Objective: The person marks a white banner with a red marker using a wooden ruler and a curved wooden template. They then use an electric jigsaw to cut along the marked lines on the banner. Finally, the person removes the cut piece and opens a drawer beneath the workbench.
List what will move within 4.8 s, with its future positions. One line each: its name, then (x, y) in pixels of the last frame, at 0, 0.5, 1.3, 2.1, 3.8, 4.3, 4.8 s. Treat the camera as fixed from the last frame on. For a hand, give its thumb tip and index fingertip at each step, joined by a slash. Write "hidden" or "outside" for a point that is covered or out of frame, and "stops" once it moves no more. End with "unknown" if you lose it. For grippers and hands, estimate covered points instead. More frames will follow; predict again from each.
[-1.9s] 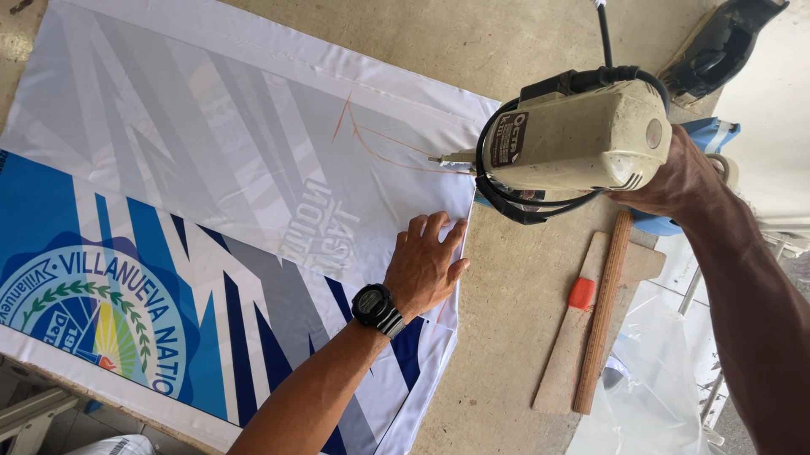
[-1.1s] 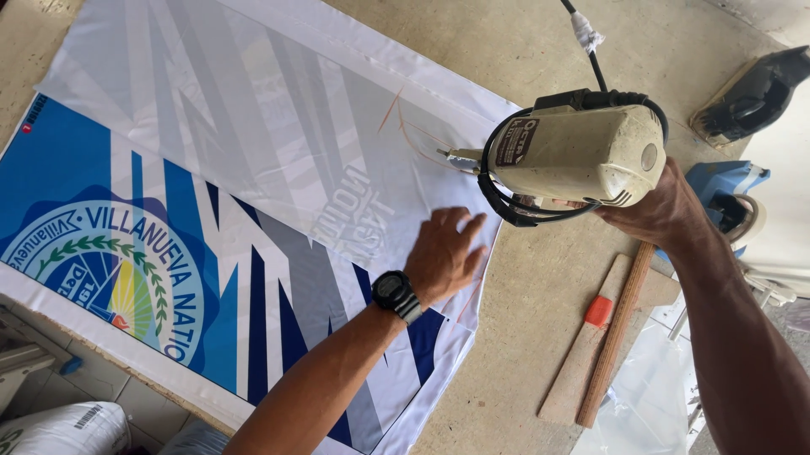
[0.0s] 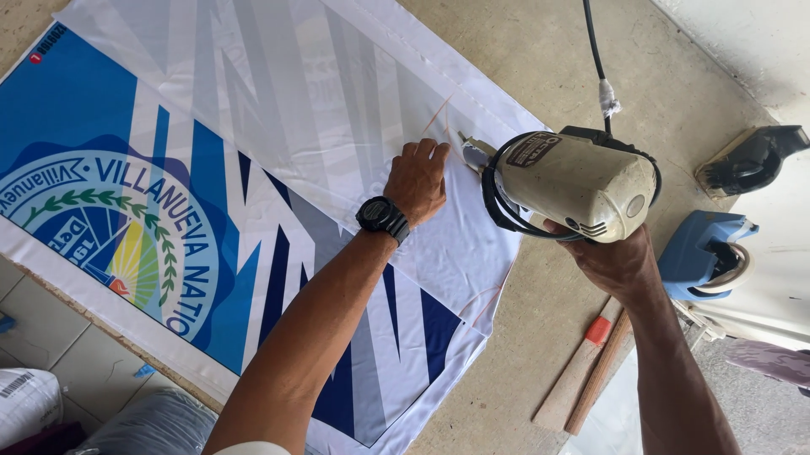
cream electric fabric cutter: (570, 187) (541, 185) (514, 166) (487, 114) (492, 5) stops
curved white fabric offcut: hidden hidden hidden hidden (516, 145) (742, 329) hidden
left hand: (435, 175)/(446, 148) (428, 156)/(439, 130) (434, 162)/(440, 134) (427, 158)/(440, 130) unknown
right hand: (550, 231)/(592, 175) (518, 224)/(535, 241) (489, 223)/(485, 243) (454, 162)/(454, 187) (504, 160)/(533, 139) (735, 369)/(773, 367) (621, 356)/(640, 352)

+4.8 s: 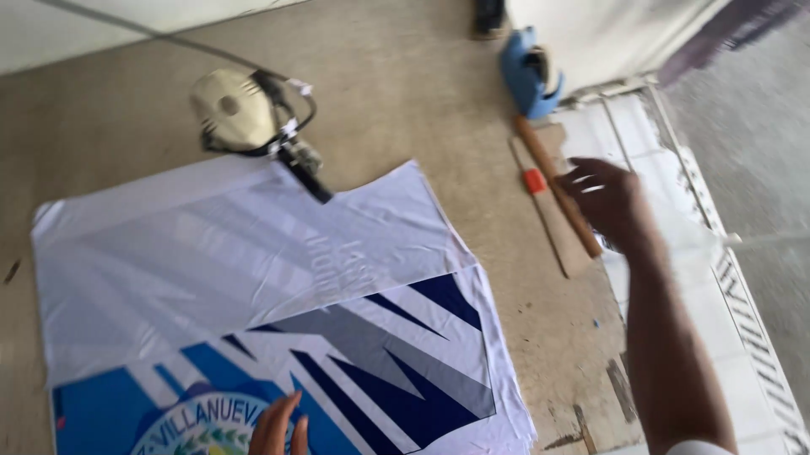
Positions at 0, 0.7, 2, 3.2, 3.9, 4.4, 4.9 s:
cream electric fabric cutter: (240, 116) (240, 116) (362, 111) (352, 114) (313, 116) (285, 121) (265, 122)
left hand: (305, 400)/(303, 383) (283, 289)/(271, 274) (276, 180)/(291, 159) (251, 221)/(235, 219) (254, 223)/(235, 220) (253, 223)/(235, 219) (252, 223)/(228, 216)
right hand: (558, 182)/(567, 166) (398, 165)/(391, 153) (397, 144)/(402, 133) (394, 144)/(385, 105) (348, 144)/(331, 111) (322, 148)/(307, 119) (305, 151)/(295, 130)

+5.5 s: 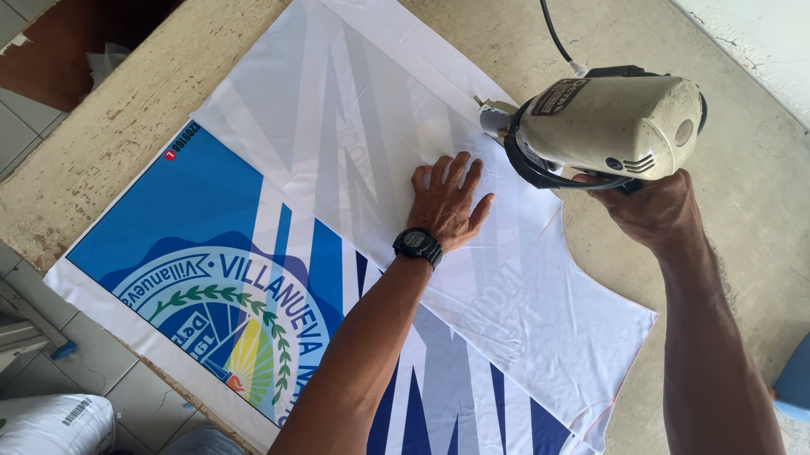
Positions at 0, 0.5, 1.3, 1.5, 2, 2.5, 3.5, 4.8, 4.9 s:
cream electric fabric cutter: (605, 129) (575, 101) (532, 60) (519, 53) (490, 36) (464, 17) outside outside outside
left hand: (489, 196)/(478, 164) (489, 195)/(475, 161) (489, 195)/(474, 160) (488, 197)/(472, 161) (468, 167)/(454, 130) (325, 45)/(317, 17) (328, 48)/(313, 6) stops
right hand: (584, 185)/(603, 168) (557, 159)/(576, 146) (516, 125)/(532, 112) (504, 119)/(520, 101) (482, 100)/(491, 83) (455, 83)/(464, 59) (398, 29)/(407, 9) outside/(399, 8) outside

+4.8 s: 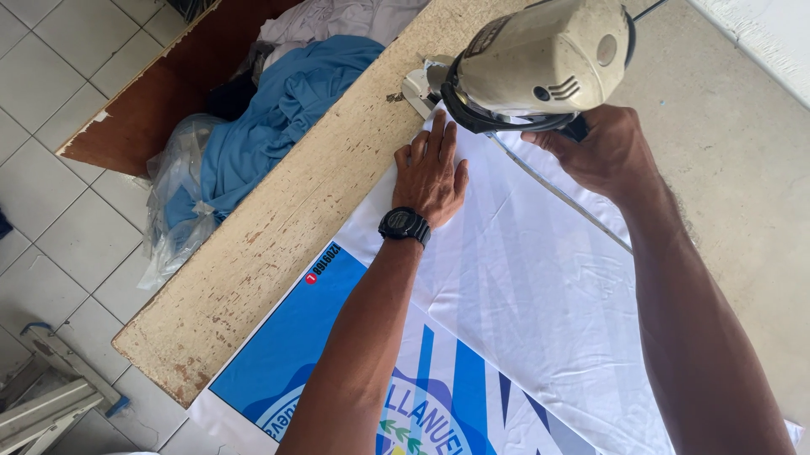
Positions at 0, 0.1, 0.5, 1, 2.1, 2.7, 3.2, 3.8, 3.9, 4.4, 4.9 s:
cream electric fabric cutter: (534, 66) (533, 62) (510, 74) (510, 74) (510, 74) (510, 74) (510, 74) (510, 74) (510, 74) hidden hidden
long white fabric strip: (572, 187) (572, 187) (572, 187) (572, 187) outside outside outside outside stops
left hand: (465, 164)/(453, 123) (464, 162)/(453, 123) (466, 167)/(453, 134) (464, 164)/(456, 136) (510, 250)/(505, 233) outside outside outside outside outside outside
right hand: (530, 137)/(570, 148) (534, 128)/(563, 136) (640, 212)/(648, 178) (673, 229)/(697, 199) unknown

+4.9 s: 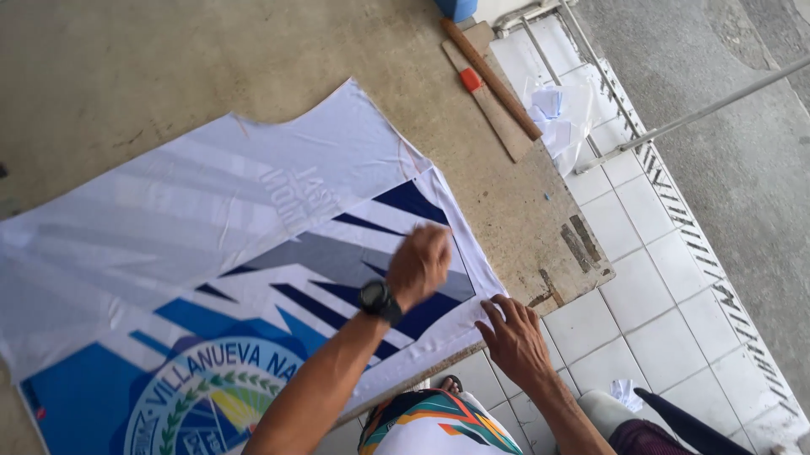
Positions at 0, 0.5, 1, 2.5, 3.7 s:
wooden workbench drawer: hidden hidden (347, 374) (373, 440) (375, 439)
left hand: (448, 247)/(449, 245) (367, 411)/(357, 387) (368, 412)/(350, 380) outside outside
right hand: (478, 326)/(483, 304) outside/(538, 443) outside outside (536, 411)/(533, 402)

